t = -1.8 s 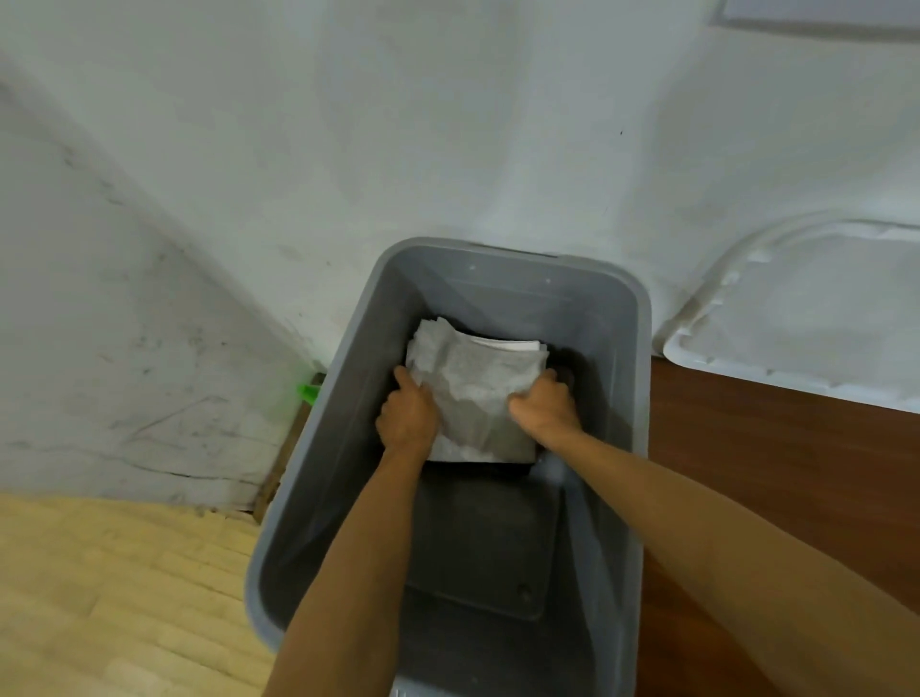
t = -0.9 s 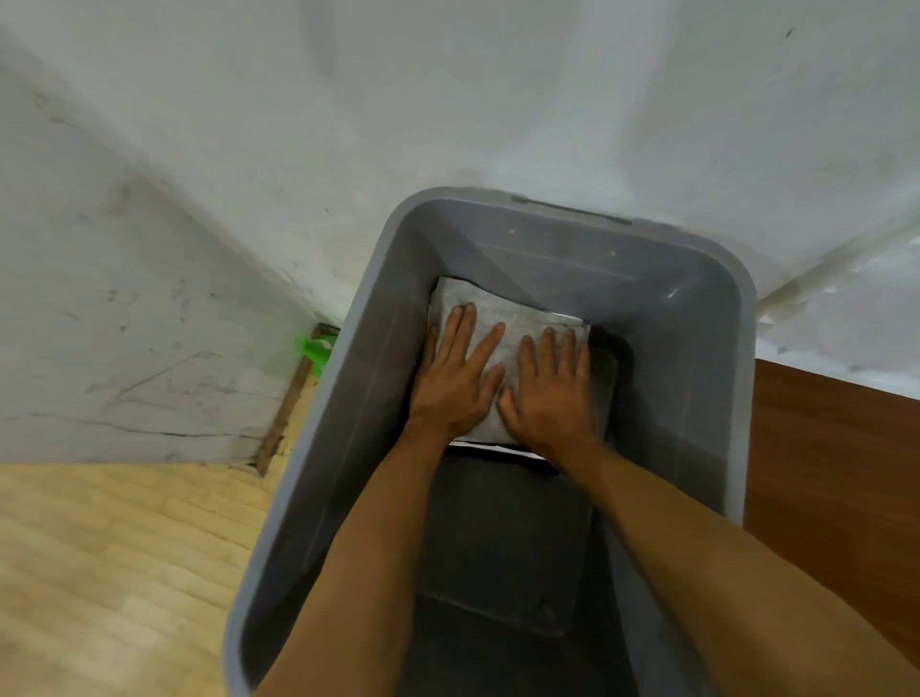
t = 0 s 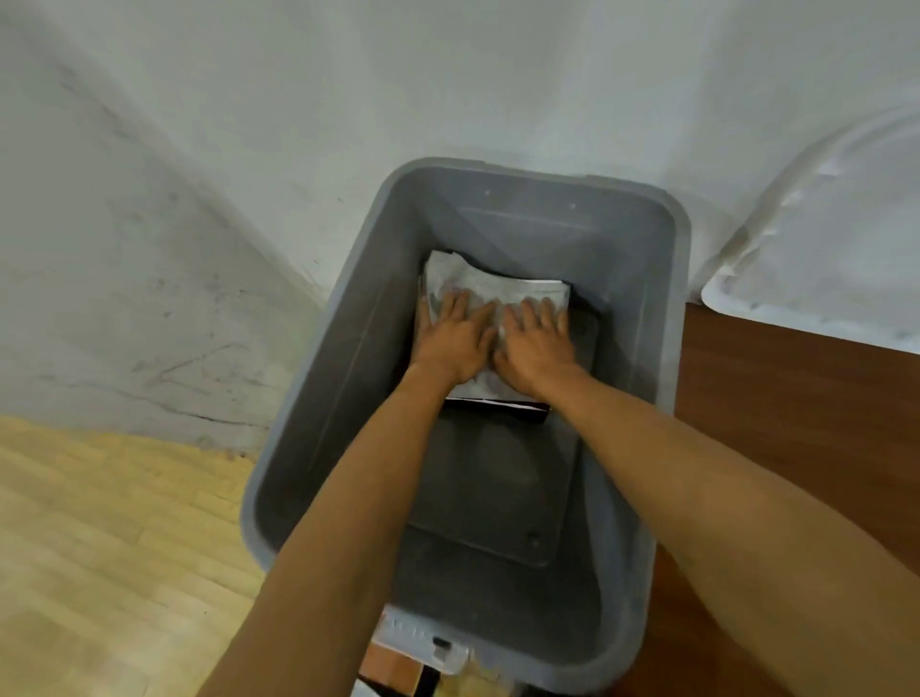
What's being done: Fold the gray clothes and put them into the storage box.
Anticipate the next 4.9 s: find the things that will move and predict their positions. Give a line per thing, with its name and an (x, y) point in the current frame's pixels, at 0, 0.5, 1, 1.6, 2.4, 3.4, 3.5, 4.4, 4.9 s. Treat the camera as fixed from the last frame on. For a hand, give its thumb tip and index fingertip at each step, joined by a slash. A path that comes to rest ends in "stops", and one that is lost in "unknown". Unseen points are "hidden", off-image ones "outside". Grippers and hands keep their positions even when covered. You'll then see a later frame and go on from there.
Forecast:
left hand: (489, 325)/(490, 297) (595, 330)/(585, 297) (857, 416)/(821, 352) (730, 456)/(718, 415) (577, 686)/(571, 661) outside outside outside outside
right hand: (494, 343)/(509, 303) (602, 359)/(601, 295) (859, 420)/(868, 346) (739, 451)/(749, 409) (592, 689)/(604, 649) outside outside outside outside

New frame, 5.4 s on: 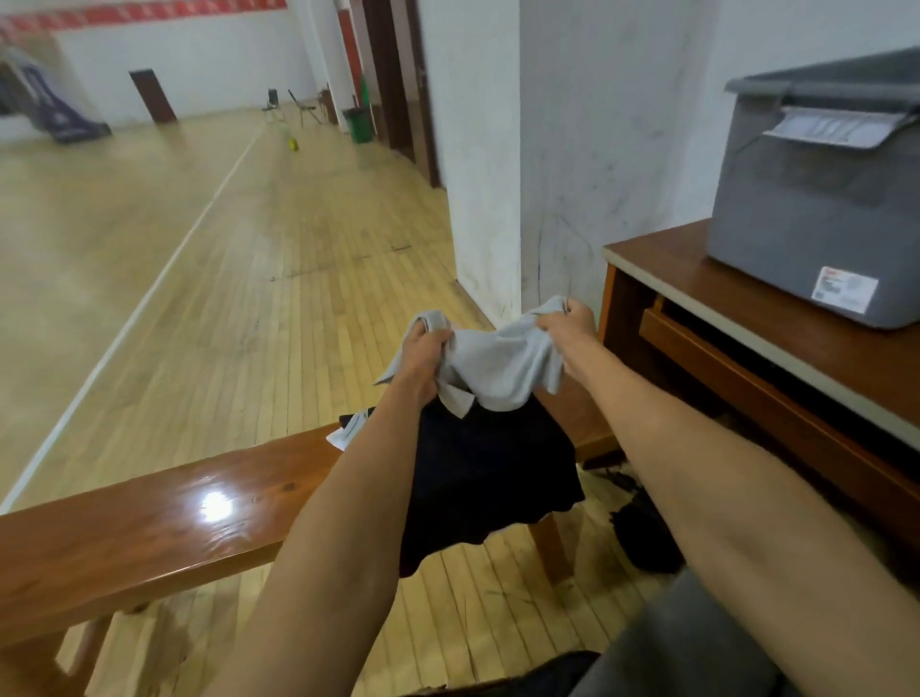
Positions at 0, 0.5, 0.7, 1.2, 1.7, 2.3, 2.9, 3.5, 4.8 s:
gray tank top: (492, 362) (610, 309) (709, 303) outside outside outside outside outside outside
left hand: (452, 335)/(452, 327) (555, 257)/(552, 256) (637, 233)/(632, 236) outside outside outside outside outside outside
right hand: (540, 322)/(546, 315) (682, 253)/(705, 242) (835, 234)/(862, 230) outside unknown

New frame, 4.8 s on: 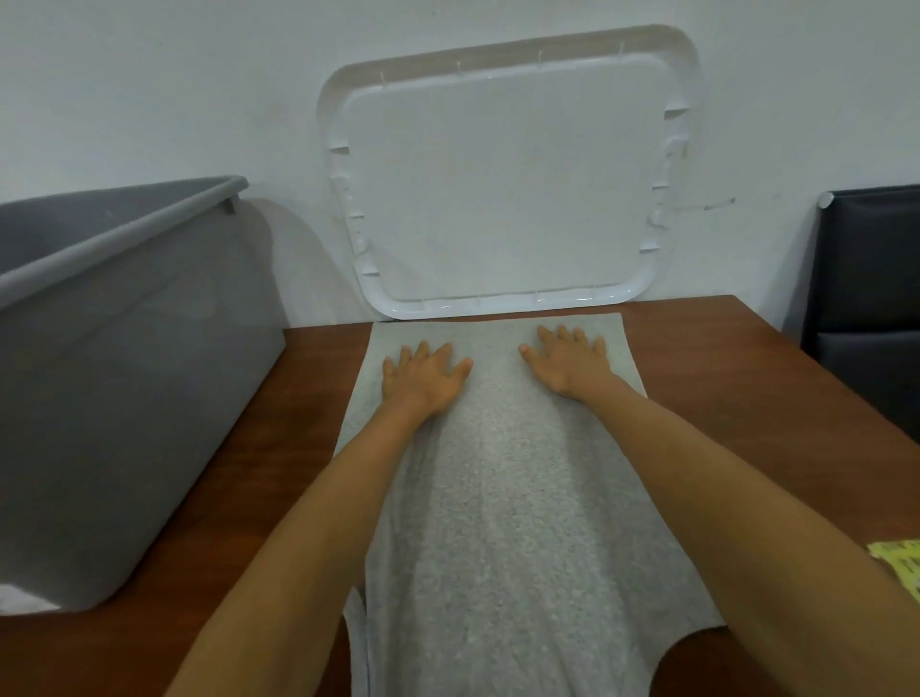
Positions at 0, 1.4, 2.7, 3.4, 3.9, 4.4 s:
gray tank top: (510, 510) (510, 510) (517, 619) (498, 521) (494, 470) (495, 463)
left hand: (467, 358)/(444, 339) (401, 637)/(372, 560) outside (361, 603)/(364, 568) (400, 454)/(380, 446) (412, 427)/(412, 420)
right hand: (526, 345)/(544, 325) (599, 582)/(622, 529) outside (613, 558)/(643, 533) (569, 438)/(588, 427) (567, 420)/(582, 405)

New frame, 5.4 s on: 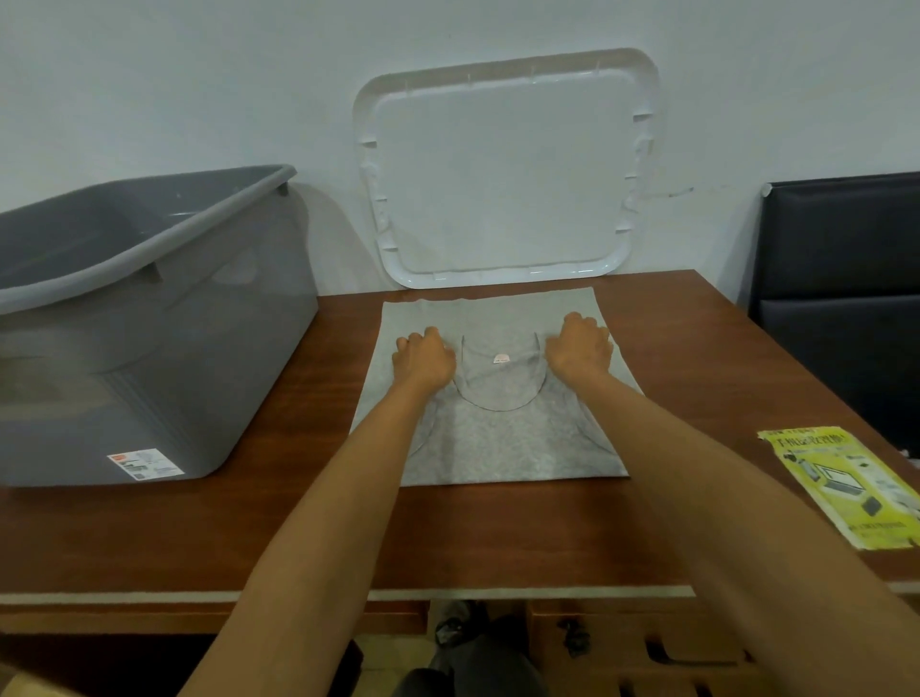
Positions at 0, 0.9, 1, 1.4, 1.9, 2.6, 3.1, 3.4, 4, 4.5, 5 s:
gray tank top: (502, 385) (500, 384) (500, 384) (500, 384) (500, 384) (494, 386) (501, 395) (502, 404) (501, 416) (502, 418) (502, 396)
left hand: (449, 343)/(434, 335) (489, 351)/(484, 347) (504, 368)/(496, 350) (485, 381)/(476, 356) (398, 433)/(376, 431) (352, 450)/(352, 463) (327, 478)/(337, 463) (320, 480)/(332, 463) (358, 533)/(392, 507) (399, 544)/(405, 535) (372, 446)/(378, 457)
right hand: (555, 332)/(569, 325) (527, 339)/(529, 330) (514, 353)/(529, 345) (520, 364)/(547, 341) (576, 426)/(637, 417) (648, 420)/(653, 432) (672, 432)/(693, 436) (710, 426)/(707, 419) (658, 465)/(651, 442) (638, 475)/(630, 460) (657, 420)/(643, 412)

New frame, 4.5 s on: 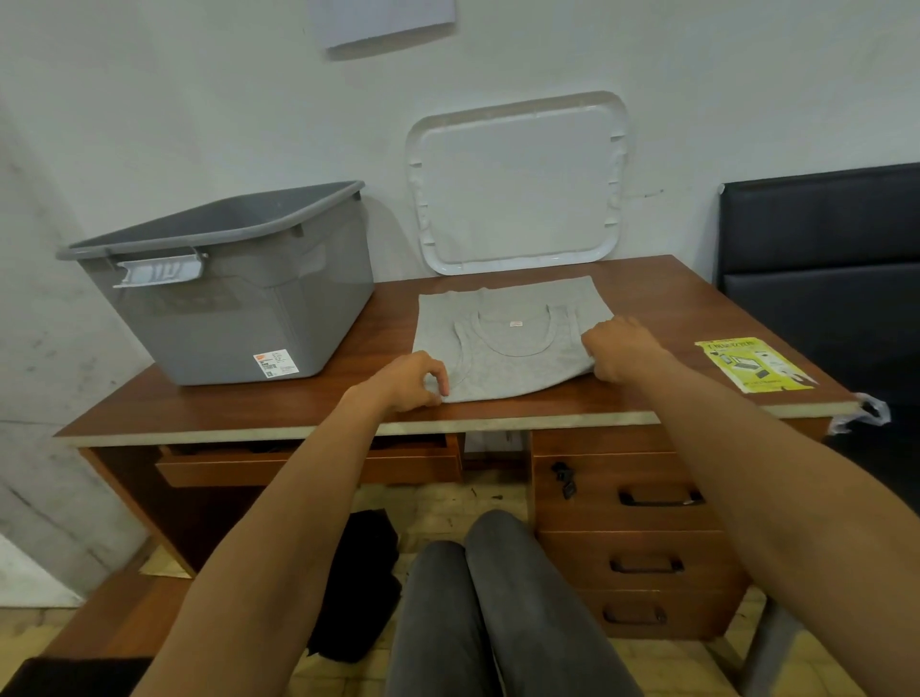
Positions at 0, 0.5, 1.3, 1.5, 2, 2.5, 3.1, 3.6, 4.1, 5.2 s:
gray tank top: (512, 338) (512, 323) (509, 316) (508, 314) (510, 308) (508, 321) (508, 324) (508, 350) (521, 356) (536, 344)
left hand: (443, 400)/(447, 394) (426, 340)/(430, 346) (429, 309)/(430, 305) (425, 289)/(424, 290) (427, 268)/(424, 277) (432, 293)/(426, 293) (488, 305)/(469, 296) (490, 332)/(455, 325) (542, 309)/(537, 307) (552, 293)/(559, 283)
right hand: (601, 357)/(596, 350) (612, 321)/(604, 318) (603, 274)/(601, 265) (604, 269)/(601, 266) (578, 253)/(586, 258) (581, 276)/(587, 275) (522, 301)/(539, 290) (522, 328)/(529, 311) (601, 322)/(615, 309) (589, 296)/(602, 301)

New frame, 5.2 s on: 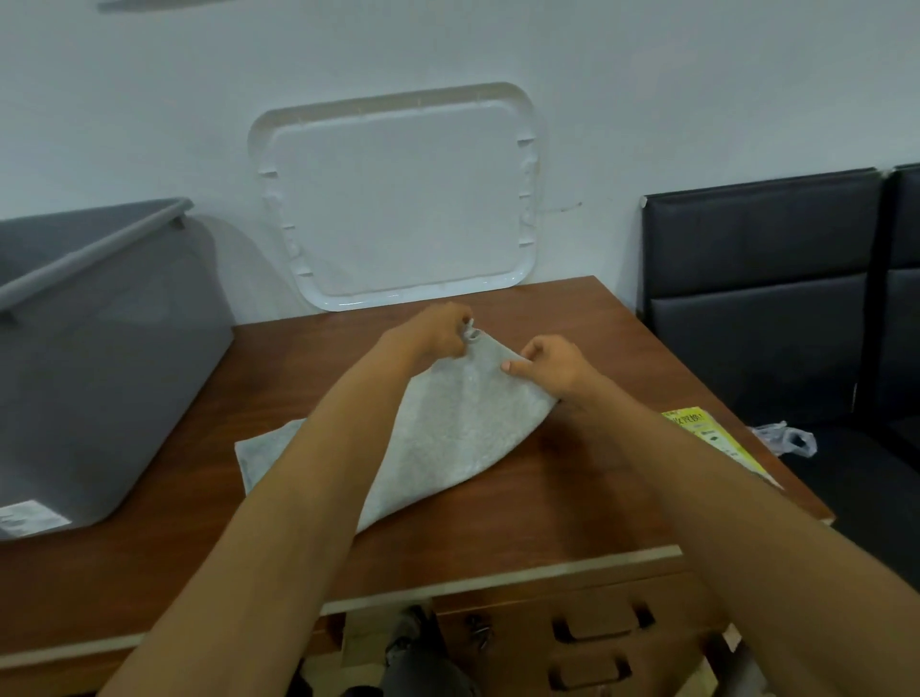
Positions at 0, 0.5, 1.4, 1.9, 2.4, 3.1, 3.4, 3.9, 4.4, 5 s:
gray tank top: (438, 424) (372, 466) (317, 484) (336, 473) (319, 465) (313, 425) (299, 361) (121, 92) outside (22, 291)
left hand: (456, 351)/(464, 336) (364, 353)/(370, 350) (215, 449)/(235, 443) (329, 434)/(339, 406) (262, 469)/(245, 484) (252, 398)/(242, 400) (234, 333)/(231, 342) (8, 45)/(30, 77) outside outside
right hand: (500, 362)/(518, 368) (384, 398)/(399, 396) (267, 470)/(260, 484) (329, 456)/(354, 415) (339, 428)/(389, 406) (339, 387)/(357, 393) (336, 317)/(337, 327) (184, 33)/(199, 47) outside (52, 252)/(83, 266)

